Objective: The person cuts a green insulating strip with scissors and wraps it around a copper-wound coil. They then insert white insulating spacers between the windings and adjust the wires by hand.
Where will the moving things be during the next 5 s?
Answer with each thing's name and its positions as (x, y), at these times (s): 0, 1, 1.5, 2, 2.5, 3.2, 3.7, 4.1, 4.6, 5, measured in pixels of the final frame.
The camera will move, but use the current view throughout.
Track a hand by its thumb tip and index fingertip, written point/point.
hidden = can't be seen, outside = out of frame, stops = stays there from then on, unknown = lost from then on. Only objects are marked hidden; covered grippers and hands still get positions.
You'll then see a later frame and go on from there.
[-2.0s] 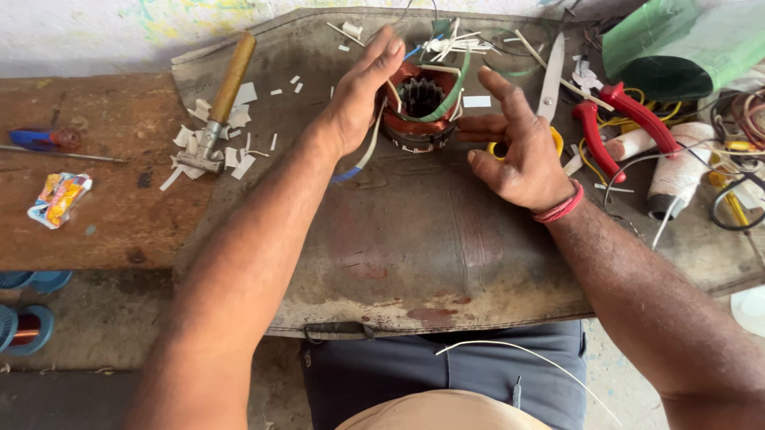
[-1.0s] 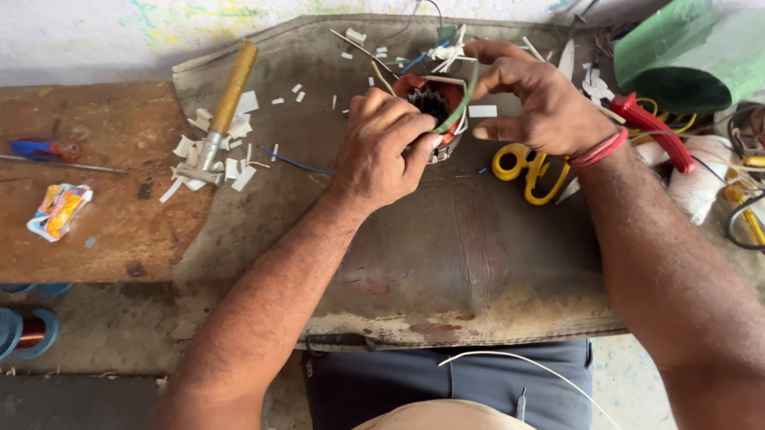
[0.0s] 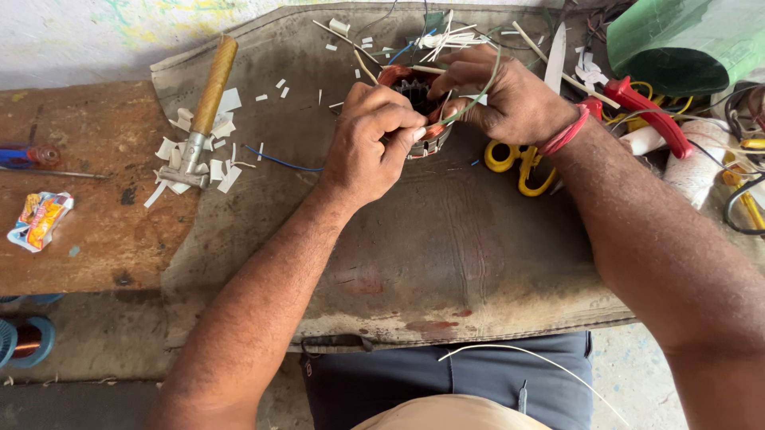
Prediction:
green insulating strip: (478, 99) (481, 98) (479, 97) (441, 118) (432, 123) (416, 124) hidden hidden hidden hidden
left hand: (420, 125)/(421, 124) (419, 123)/(411, 128) (420, 124)/(412, 130) (418, 125)/(410, 133) (426, 131)/(420, 127) (407, 148)/(406, 107) (404, 138)/(404, 122) (403, 133)/(401, 130) (431, 163)/(433, 107) (442, 167)/(437, 111)
right hand: (442, 117)/(436, 97) (445, 111)/(432, 92) (444, 109)/(438, 89) (481, 101)/(462, 52) (454, 117)/(442, 114) (437, 143)/(428, 112) (420, 141)/(411, 114) (420, 143)/(410, 119) (484, 60)/(485, 76) (462, 77)/(467, 91)

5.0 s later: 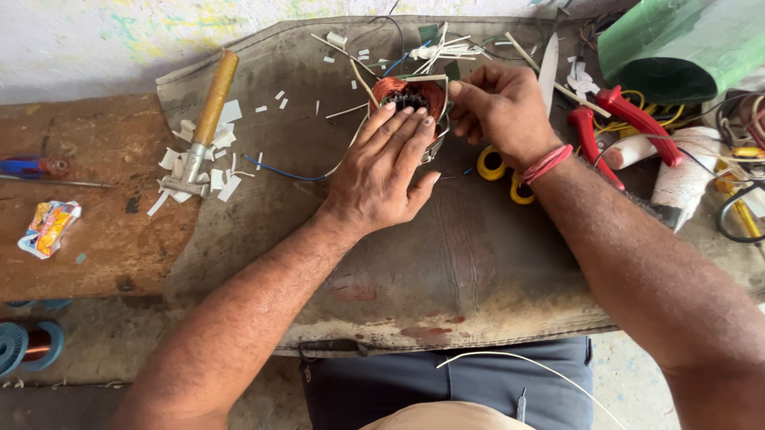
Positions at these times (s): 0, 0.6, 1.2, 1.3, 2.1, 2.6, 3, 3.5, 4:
left hand: (433, 174)/(426, 120) (426, 103)/(435, 60) (417, 106)/(432, 81) (417, 107)/(432, 83) (417, 109)/(429, 88) (417, 114)/(418, 44) (420, 109)/(421, 26) (427, 80)/(436, 77) (419, 88)/(426, 73)

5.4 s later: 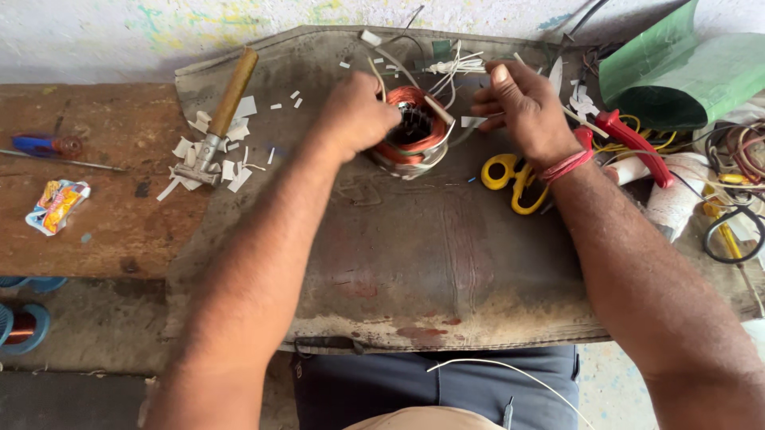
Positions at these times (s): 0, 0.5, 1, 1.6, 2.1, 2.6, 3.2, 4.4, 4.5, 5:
green insulating strip: (400, 150) hidden hidden hidden hidden hidden hidden (382, 102) (382, 102) (385, 172)
left hand: (392, 116)/(390, 107) (407, 111)/(433, 102) (381, 146)/(387, 134) (374, 143)/(381, 126) (386, 146)/(387, 136) (380, 137)/(389, 127) (378, 139)/(391, 128) (369, 164)/(380, 150) (372, 164)/(379, 155) (366, 160)/(374, 153)
right hand: (497, 72)/(484, 69) (482, 88)/(494, 84) (443, 145)/(449, 121) (400, 161)/(404, 135) (401, 146)/(408, 132) (414, 141)/(410, 126) (408, 142)/(407, 131) (406, 202)/(417, 166) (413, 198)/(423, 165) (427, 176)/(432, 166)

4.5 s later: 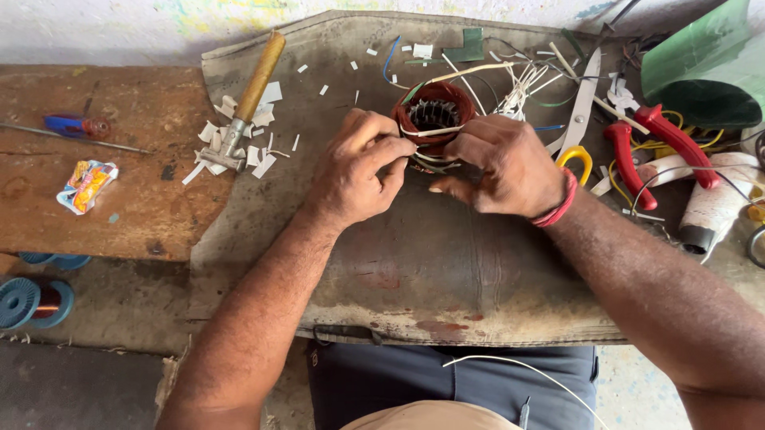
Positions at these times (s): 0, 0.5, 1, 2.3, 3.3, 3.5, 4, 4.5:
green insulating strip: (412, 93) (410, 166) (412, 166) (413, 163) (412, 159) (417, 160) (432, 163) (433, 159)
left hand: (397, 158)/(406, 148) (391, 153)/(400, 146) (398, 159)/(401, 145) (402, 161)/(398, 148) (402, 163)/(401, 145) (406, 161)/(400, 142) (413, 158)/(402, 145) (415, 160)/(418, 145)
right hand: (438, 194)/(451, 161) (453, 172)/(459, 162) (452, 175)/(461, 167) (449, 174)/(461, 168) (447, 169)/(448, 160) (441, 160)/(427, 140) (412, 139)/(405, 108) (406, 129)/(397, 105)

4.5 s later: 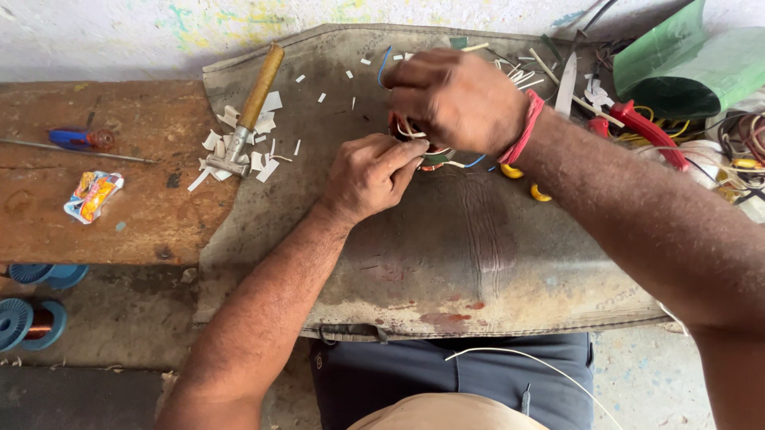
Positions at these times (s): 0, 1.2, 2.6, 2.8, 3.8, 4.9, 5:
left hand: (419, 159)/(423, 144) (419, 154)/(409, 148) (429, 149)/(422, 151) (430, 153)/(433, 143) (436, 156)/(443, 144) (439, 167)/(442, 156) (437, 166)/(443, 148)
right hand: (412, 129)/(404, 107) (437, 149)/(443, 144) (464, 144)/(466, 135) (469, 143)/(468, 139) (466, 146)/(458, 139) (470, 161)/(456, 140) (474, 162)/(456, 138)

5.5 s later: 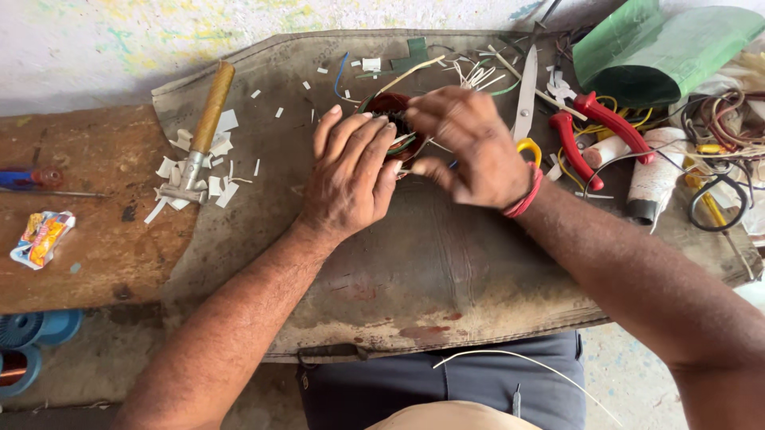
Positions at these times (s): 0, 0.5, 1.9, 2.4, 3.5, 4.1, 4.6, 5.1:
copper-wound stator coil with lead wires: (390, 129) (390, 127) (436, 120) (451, 108) stops
left hand: (397, 164)/(391, 128) (389, 155)/(392, 143) (429, 166)/(433, 134) (427, 164)/(434, 86) (434, 120)/(439, 118) (434, 134)/(441, 123) (440, 149)/(441, 126) (432, 137)/(435, 138)
right hand: (416, 168)/(412, 117) (416, 161)/(399, 129) (524, 46)/(531, 52) (494, 89)/(496, 74) (452, 143)/(456, 118) (450, 137)/(453, 115) (464, 144)/(458, 105) (460, 142)/(454, 110)

